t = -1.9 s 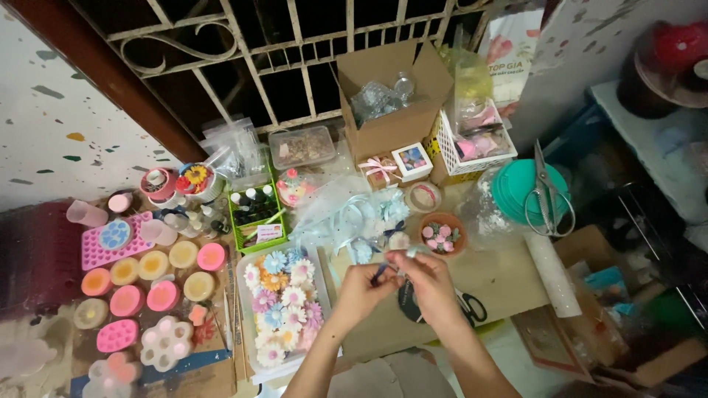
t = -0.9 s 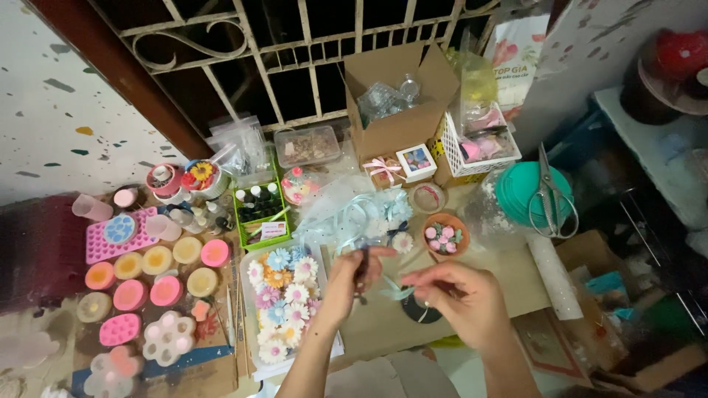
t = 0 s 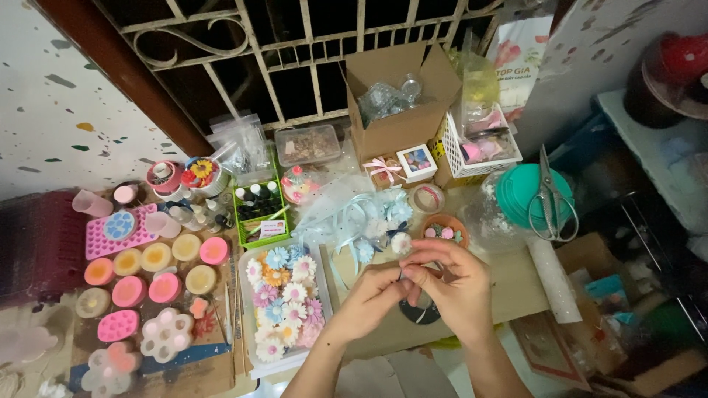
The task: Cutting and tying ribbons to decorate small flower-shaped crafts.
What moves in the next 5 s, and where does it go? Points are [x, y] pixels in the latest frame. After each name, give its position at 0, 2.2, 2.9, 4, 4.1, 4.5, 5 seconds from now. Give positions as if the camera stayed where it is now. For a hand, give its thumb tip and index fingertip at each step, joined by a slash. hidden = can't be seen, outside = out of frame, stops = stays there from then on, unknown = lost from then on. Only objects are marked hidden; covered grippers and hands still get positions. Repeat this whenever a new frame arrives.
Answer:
black-handled scissors: [464, 301] [464, 301] [457, 302] [410, 331] [412, 329] [415, 328] [418, 327]
navy ribbon strip: [400, 275] [343, 331] [350, 333] [340, 322] stops
light blue ribbon strip: [405, 276] [374, 295] [376, 288] [327, 306] stops
left hand: [406, 284]/[409, 296] [394, 292]/[397, 300] [373, 287]/[379, 298] [362, 281]/[367, 295] [362, 283]/[364, 296] stops

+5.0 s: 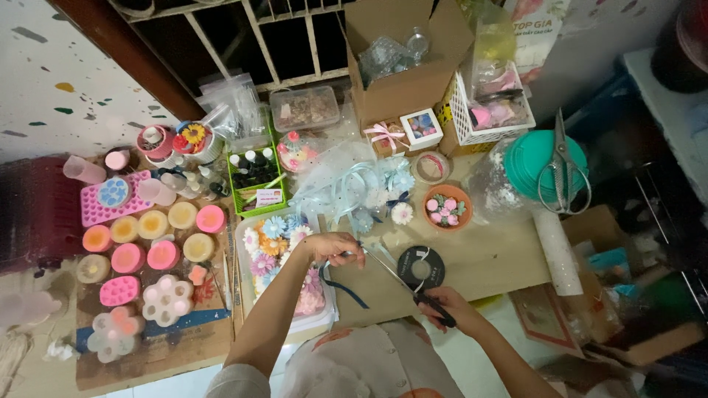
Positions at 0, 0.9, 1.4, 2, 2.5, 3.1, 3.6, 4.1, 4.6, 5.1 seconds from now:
black-handled scissors: [416, 294] [474, 271] [475, 242] stops
black spool of light blue ribbon: [420, 269] [420, 269] [420, 269] [410, 274] [487, 245] [600, 115] [595, 76] outside [553, 7] [523, 41]
black spool of navy ribbon: hidden hidden hidden hidden hidden hidden hidden hidden [511, 35] [523, 14]
navy ribbon strip: [337, 286] [331, 228] [337, 191] stops
light blue ribbon strip: [326, 272] [342, 215] stops
left hand: [361, 254]/[360, 266] [361, 168]/[353, 164] [351, 217]/[341, 192] [382, 257]/[396, 233] [446, 224]/[458, 202] [531, 174]/[530, 172] [542, 67]/[540, 75] [511, 52]/[510, 43] [506, 35]/[507, 20] [524, 3]/outside
right hand: [418, 305]/[431, 314] [474, 290]/[489, 280] [434, 282]/[440, 273] [423, 289]/[416, 279] [519, 269]/[479, 254] [570, 157]/[575, 131] [580, 109]/[583, 84] [610, 16]/[612, 8] [546, 39]/[541, 29] [511, 66]/[508, 62]

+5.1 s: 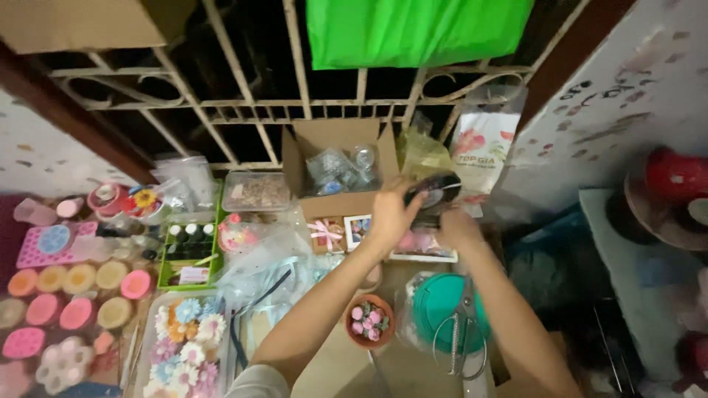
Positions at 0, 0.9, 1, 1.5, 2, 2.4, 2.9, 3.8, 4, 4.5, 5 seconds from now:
black-handled scissors: [378, 376] [378, 376] [378, 376] [378, 376] [378, 376] [378, 376] [378, 376] outside outside outside outside
black spool of navy ribbon: [433, 192] [316, 355] [307, 365] [314, 379] stops
navy ribbon strip: [261, 298] [261, 298] [261, 298] [261, 298] [291, 276] [291, 270] [292, 274] [316, 364] [322, 379] outside outside
navy ribbon strip: hidden [348, 380] [358, 383] outside outside outside outside outside stops
left hand: [420, 194]/[414, 185] [288, 370]/[293, 343] [285, 380]/[287, 351] [288, 334]/[286, 320] [270, 290]/[272, 282] [280, 285]/[279, 281] [278, 288]/[279, 286] outside/[294, 393] outside outside outside
right hand: [440, 221]/[439, 213] [423, 369]/[427, 359] [449, 375]/[454, 365] outside outside outside outside outside outside outside outside

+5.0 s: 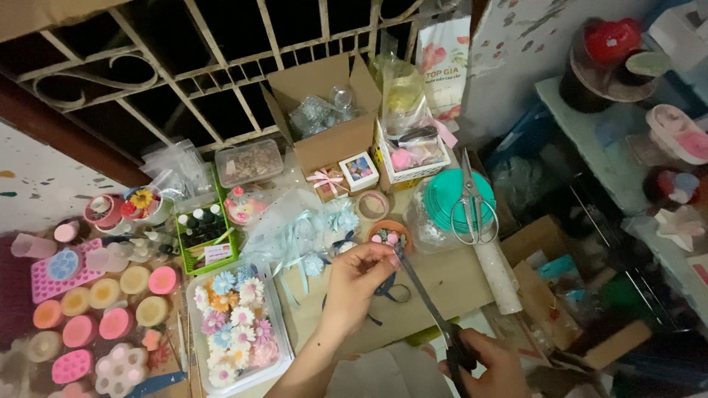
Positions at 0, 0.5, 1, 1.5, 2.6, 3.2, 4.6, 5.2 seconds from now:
black-handled scissors: [445, 328] [449, 333] [447, 310] [435, 288] [433, 309] stops
navy ribbon strip: [388, 279] [392, 282] [369, 285] [286, 264] [307, 271] [351, 287] [343, 279] [338, 287]
navy ribbon strip: [397, 294] [397, 294] [397, 294] [397, 294] [372, 254] [355, 290] [344, 281] [339, 289]
left hand: [394, 262]/[396, 260] [395, 266]/[399, 264] [374, 260]/[377, 253] [287, 250]/[283, 243] [330, 268]/[334, 261] [361, 268]/[355, 258] [359, 278]/[346, 252] [350, 283]/[339, 248]
right hand: [439, 363]/[451, 342] [451, 363]/[458, 349] [446, 324]/[459, 323] [431, 303]/[432, 293] [395, 269]/[393, 267] [375, 290]/[373, 286] [367, 272]/[370, 265] [362, 268]/[363, 262]

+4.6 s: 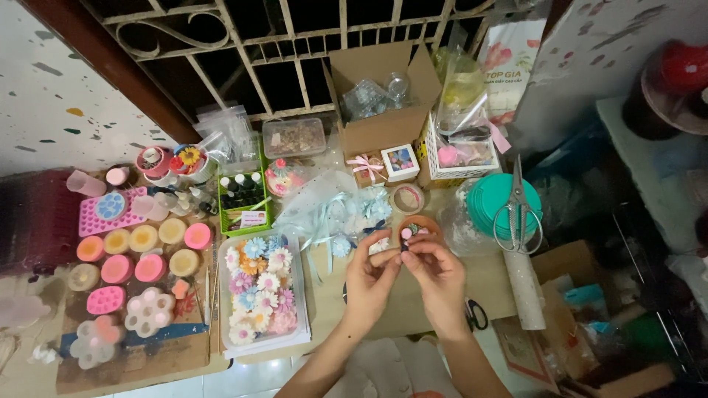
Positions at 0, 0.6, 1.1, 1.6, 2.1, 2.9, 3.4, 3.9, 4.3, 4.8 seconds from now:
black-handled scissors: [471, 310] [471, 310] [471, 310] [471, 310] [471, 310] [471, 310] [465, 301] [416, 310] [400, 307] [397, 304]
navy ribbon strip: [403, 252] [398, 258] [397, 269] [395, 284] [376, 308] [366, 323] [376, 316] stops
navy ribbon strip: [406, 253] [401, 259] [402, 269] [397, 288] [376, 316] [380, 332] [395, 315] [388, 312] stops
left hand: [398, 261]/[388, 233] [387, 264]/[382, 229] [395, 271]/[408, 283] [393, 270]/[401, 276] [378, 264]/[382, 266] [385, 278]/[386, 280] [372, 275]/[374, 274] [364, 273]/[365, 268] [365, 273]/[367, 268] [363, 278]/[367, 278]
right hand: [407, 256]/[411, 250] [405, 251]/[407, 245] [408, 288]/[405, 282] [400, 309]/[398, 303] [374, 354]/[377, 348] [405, 327]/[405, 324] [459, 313]/[474, 309] [435, 309]/[423, 339] [410, 308]/[403, 333] [409, 304]/[408, 327]

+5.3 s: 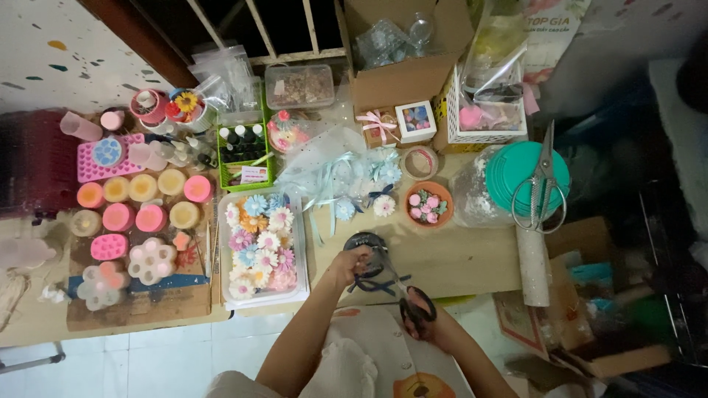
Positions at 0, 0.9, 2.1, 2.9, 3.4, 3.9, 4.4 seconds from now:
black-handled scissors: [404, 296] [399, 287] [398, 286] [454, 256] stops
navy ribbon strip: [372, 284] [376, 282] [377, 282] [341, 262] [305, 243] [302, 220] [291, 277]
navy ribbon strip: [388, 282] [390, 283] [391, 282] [313, 141] [307, 176] stops
left hand: [371, 249]/[366, 254] [374, 243]/[375, 240] [373, 240]/[375, 244] [312, 124]/[309, 113] [282, 198]/[284, 198] [313, 219]/[306, 213] [365, 277]/[349, 247]
right hand: [411, 287]/[409, 314] [401, 288]/[404, 309] [400, 288]/[405, 309] [456, 268]/[467, 255] [394, 244]/[394, 242] [333, 257]/[334, 253] [362, 298]/[360, 294]

